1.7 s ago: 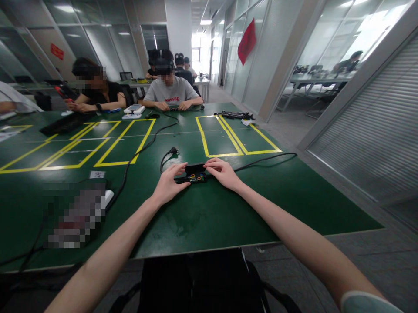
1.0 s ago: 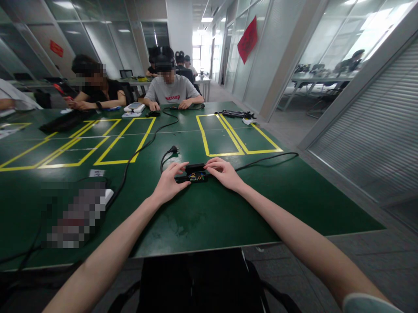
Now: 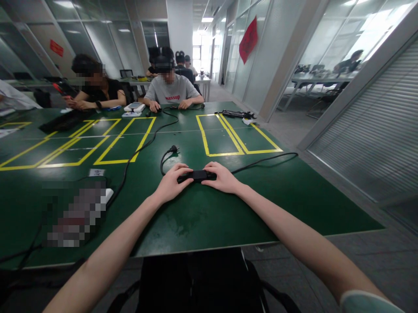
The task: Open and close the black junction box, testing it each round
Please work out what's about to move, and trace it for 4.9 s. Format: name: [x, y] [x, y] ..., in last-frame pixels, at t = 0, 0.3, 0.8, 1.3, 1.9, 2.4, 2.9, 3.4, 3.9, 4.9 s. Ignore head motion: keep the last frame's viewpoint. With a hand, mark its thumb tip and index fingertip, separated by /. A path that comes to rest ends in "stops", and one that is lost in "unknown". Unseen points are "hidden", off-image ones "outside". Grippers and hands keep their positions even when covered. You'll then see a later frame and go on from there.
black junction box lid: [199, 175] [198, 176] [200, 177] [202, 176] [202, 181] [202, 181] [204, 184] [254, 131] [252, 147] [260, 142]
black junction box base: [199, 180] [198, 181] [200, 181] [202, 181] [202, 185] [203, 185] [204, 189] [252, 134] [250, 149] [254, 149]
left hand: [192, 179]/[194, 172] [192, 182]/[195, 172] [196, 183]/[196, 177] [195, 185]/[201, 169] [198, 187]/[199, 179] [201, 187]/[198, 180] [204, 190]/[202, 179] [198, 183]/[202, 174] [198, 185]/[201, 179] [198, 185]/[201, 181]
right hand: [201, 183]/[200, 175] [202, 185]/[200, 174] [200, 183]/[200, 179] [203, 170]/[202, 169] [201, 186]/[202, 181] [203, 187]/[201, 181] [206, 189]/[208, 184] [251, 131]/[255, 137] [247, 149]/[250, 146] [264, 139]/[261, 143]

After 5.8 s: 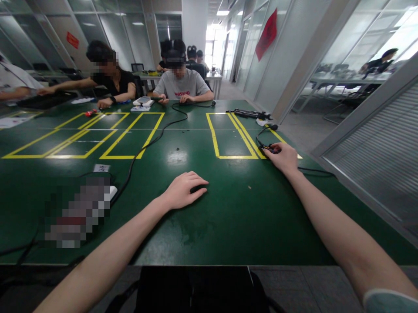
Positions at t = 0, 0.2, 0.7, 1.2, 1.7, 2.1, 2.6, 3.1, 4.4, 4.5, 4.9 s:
black junction box base: [267, 152] [266, 152] [255, 155] [204, 205] [206, 204] [206, 204] [206, 204] [206, 204] [206, 204] [206, 204] [207, 195]
circuit board with black power cord: [272, 150] [277, 148] [264, 152] [208, 193] [209, 189] [207, 187] [205, 184] [205, 182] [206, 189] stops
left hand: [206, 189]/[210, 186] [206, 189]/[210, 187] [206, 189]/[209, 187] [208, 201]/[203, 191] [207, 202]/[208, 185] [208, 206]/[209, 181] [198, 185]/[197, 184] [196, 182]/[197, 183] [197, 188]/[196, 190] [197, 188]/[196, 189] [196, 188]/[192, 193]
right hand: [264, 150]/[268, 148] [271, 146]/[277, 141] [257, 154]/[260, 151] [206, 200]/[200, 190] [210, 195]/[207, 188] [208, 192]/[204, 182] [208, 188]/[206, 182] [209, 187]/[202, 179] [214, 192]/[216, 192] [212, 192]/[215, 192] [216, 191]/[216, 193]

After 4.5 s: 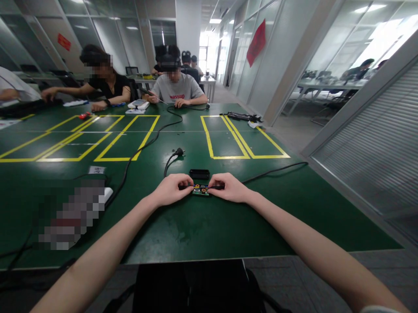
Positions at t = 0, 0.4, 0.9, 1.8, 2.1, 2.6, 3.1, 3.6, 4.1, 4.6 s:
black junction box lid: [199, 174] [199, 174] [199, 174] [199, 174] [200, 173] [200, 176] [199, 183] [203, 185] stops
left hand: [193, 188]/[191, 189] [192, 188]/[188, 193] [189, 183]/[190, 186] [191, 183]/[192, 183] [191, 182]/[193, 171] [192, 182]/[195, 176] [195, 193]/[194, 183] [199, 190]/[196, 186] [202, 192]/[200, 186] [202, 191]/[201, 180]
right hand: [207, 192]/[210, 192] [210, 190]/[211, 192] [208, 185]/[207, 187] [208, 175]/[206, 171] [208, 178]/[208, 173] [209, 180]/[208, 176] [207, 190]/[207, 183] [204, 193]/[200, 185] [202, 194]/[200, 184] [207, 191]/[205, 183]

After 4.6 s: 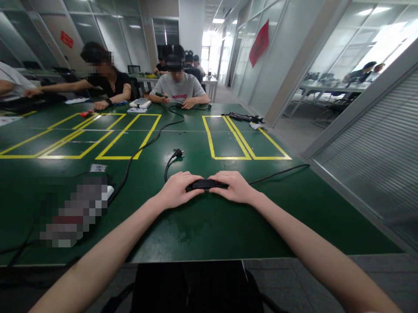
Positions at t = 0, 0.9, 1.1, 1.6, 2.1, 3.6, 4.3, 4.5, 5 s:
black junction box lid: [204, 183] [203, 183] [202, 184] [205, 185] [205, 186] [258, 154] [262, 148] [269, 151] [265, 152]
black junction box base: [204, 189] [203, 188] [202, 188] [205, 191] [205, 191] [257, 156] [259, 153] [263, 157] [262, 155]
right hand: [208, 191]/[206, 183] [205, 189]/[203, 183] [205, 187]/[203, 186] [207, 178]/[214, 178] [206, 193]/[203, 185] [253, 155]/[258, 155] [264, 149]/[264, 149] [275, 149]/[271, 150] [259, 154]/[262, 153]

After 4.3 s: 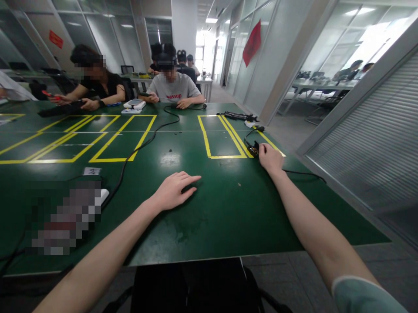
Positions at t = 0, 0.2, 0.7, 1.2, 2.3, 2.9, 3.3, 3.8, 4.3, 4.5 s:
black junction box lid: [257, 146] [264, 148] [261, 150] [258, 147] [259, 147] hidden hidden hidden [198, 175] [196, 171]
black junction box base: [254, 151] [259, 155] [257, 153] [255, 153] [253, 153] [210, 182] [199, 201] [200, 192] stops
circuit board with black power cord: [253, 148] [257, 151] [257, 150] [257, 150] [262, 151] [209, 176] [200, 193] [201, 186] [198, 186] [197, 181]
left hand: [196, 188]/[202, 179] [195, 188]/[201, 180] [196, 189]/[203, 181] [196, 190]/[202, 183] [197, 190]/[201, 188] [198, 191]/[204, 179] [201, 201]/[202, 182] [199, 201]/[203, 177] [198, 193]/[199, 173] [187, 182]/[190, 177]
right hand: [260, 147]/[260, 147] [270, 147]/[266, 148] [254, 152]/[258, 151] [252, 152]/[254, 152] [257, 153]/[261, 149] [208, 184]/[205, 176] [201, 201]/[193, 192] [199, 194]/[197, 185] [198, 193]/[192, 180] [199, 187]/[195, 175]

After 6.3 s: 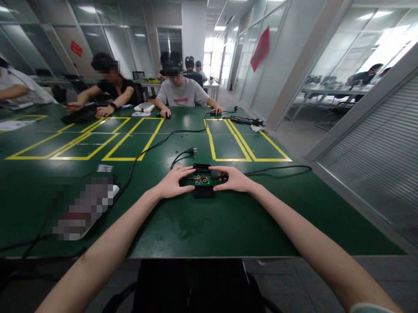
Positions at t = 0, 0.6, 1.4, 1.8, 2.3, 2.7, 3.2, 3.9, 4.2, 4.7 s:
black junction box base: [204, 192] [204, 192] [204, 192] [204, 193] [205, 191] [205, 191] [206, 185] [205, 183] stops
circuit board with black power cord: [202, 180] [201, 176] [202, 189] [203, 190] [204, 188] [204, 188] [206, 182] [205, 181] [204, 178] [204, 177]
left hand: [194, 188]/[197, 170] [189, 176]/[191, 176] [191, 189]/[190, 190] [193, 190]/[192, 192] [191, 188]/[192, 189] [191, 189]/[192, 190] [192, 185]/[194, 184] [192, 182]/[197, 182] [192, 179]/[197, 178] [192, 184]/[198, 176]
right hand: [212, 190]/[206, 169] [217, 171]/[224, 180] [217, 181]/[226, 190] [218, 179]/[225, 189] [218, 183]/[221, 189] [217, 188]/[216, 192] [217, 180]/[215, 184] [214, 179]/[214, 183] [214, 176]/[213, 179] [213, 179]/[208, 172]

